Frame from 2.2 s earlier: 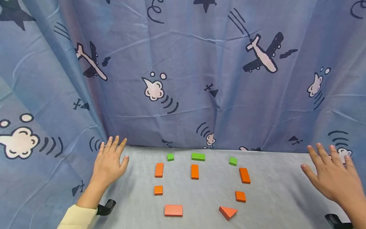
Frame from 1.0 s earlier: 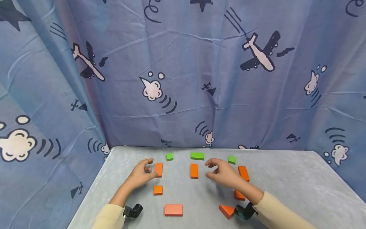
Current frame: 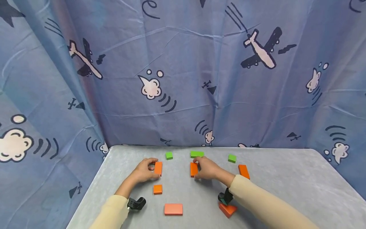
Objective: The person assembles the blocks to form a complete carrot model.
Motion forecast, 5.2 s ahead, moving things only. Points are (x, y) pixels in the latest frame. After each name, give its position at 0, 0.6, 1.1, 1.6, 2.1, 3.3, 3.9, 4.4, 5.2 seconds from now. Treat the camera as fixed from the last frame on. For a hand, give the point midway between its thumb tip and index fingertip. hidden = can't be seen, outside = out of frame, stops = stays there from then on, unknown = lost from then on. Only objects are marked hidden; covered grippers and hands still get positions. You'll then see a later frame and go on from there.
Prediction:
orange rectangular block: (158, 169) (158, 168) (159, 168) (173, 170) (186, 171) (190, 173) stops
left hand: (165, 168) (166, 168) (167, 168) (180, 170) (193, 171) stops
right hand: (200, 170) (200, 170) (202, 172) (203, 173) (203, 173) (210, 169) (227, 169) (242, 170) (249, 174)

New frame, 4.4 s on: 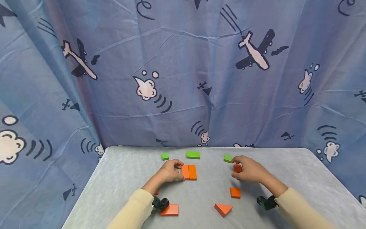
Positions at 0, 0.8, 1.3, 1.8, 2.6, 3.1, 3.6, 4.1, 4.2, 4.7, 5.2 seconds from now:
orange rectangular block: (237, 169) (238, 171) (228, 169) (206, 170) (200, 172) stops
right hand: (236, 169) (243, 173) (232, 171) (211, 170) (204, 173) (203, 160) (200, 153) (199, 154) (200, 154) (199, 158) (199, 161)

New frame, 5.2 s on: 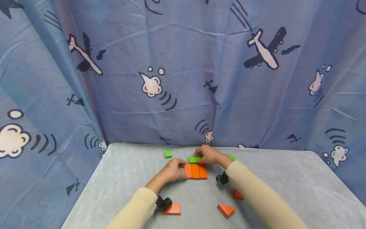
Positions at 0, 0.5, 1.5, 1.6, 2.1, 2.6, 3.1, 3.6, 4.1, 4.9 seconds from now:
small green square block: (232, 157) (232, 157) (232, 157) (232, 157) (232, 157) (231, 158) (231, 158) (230, 158) (219, 155) (205, 155)
right hand: (202, 160) (202, 161) (205, 159) (206, 159) (216, 156) (229, 157) (235, 159) (235, 159) (224, 155) (211, 155)

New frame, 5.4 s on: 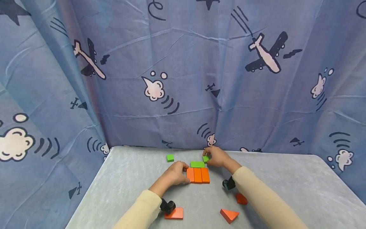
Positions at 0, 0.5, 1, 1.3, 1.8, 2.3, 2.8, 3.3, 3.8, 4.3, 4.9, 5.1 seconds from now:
small green square block: (170, 158) (170, 158) (170, 158) (170, 158) (171, 158) (171, 158) (175, 158) (185, 159) stops
right hand: (212, 160) (212, 162) (213, 175) stops

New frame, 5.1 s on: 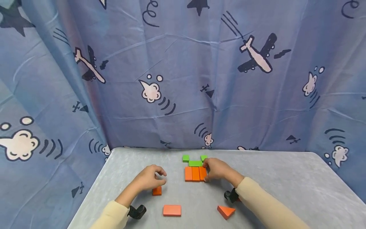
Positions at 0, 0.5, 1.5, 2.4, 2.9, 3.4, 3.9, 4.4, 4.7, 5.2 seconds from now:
small orange square block: (157, 191) (157, 191) (172, 184) (191, 185) stops
left hand: (173, 179) (163, 192) (178, 185) (197, 186) (196, 187) (196, 186) (196, 185) (196, 185) (196, 186) (193, 178)
right hand: (210, 174) (210, 174) (211, 174) (212, 174) (211, 174) (212, 174) (211, 174) (213, 173) (219, 174) (236, 189)

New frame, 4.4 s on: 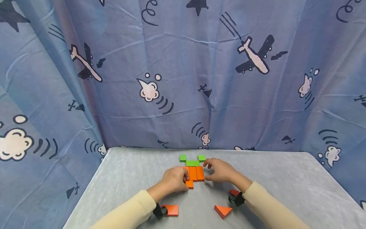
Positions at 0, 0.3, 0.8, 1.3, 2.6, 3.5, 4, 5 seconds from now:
small orange square block: (234, 193) (234, 193) (234, 194) (234, 194) (199, 186) (198, 184) (197, 184) hidden
left hand: (193, 185) (194, 185) (190, 177) (190, 173) stops
right hand: (210, 173) (217, 174) (233, 188) (239, 195) (207, 186) (204, 184) (204, 184) (188, 199)

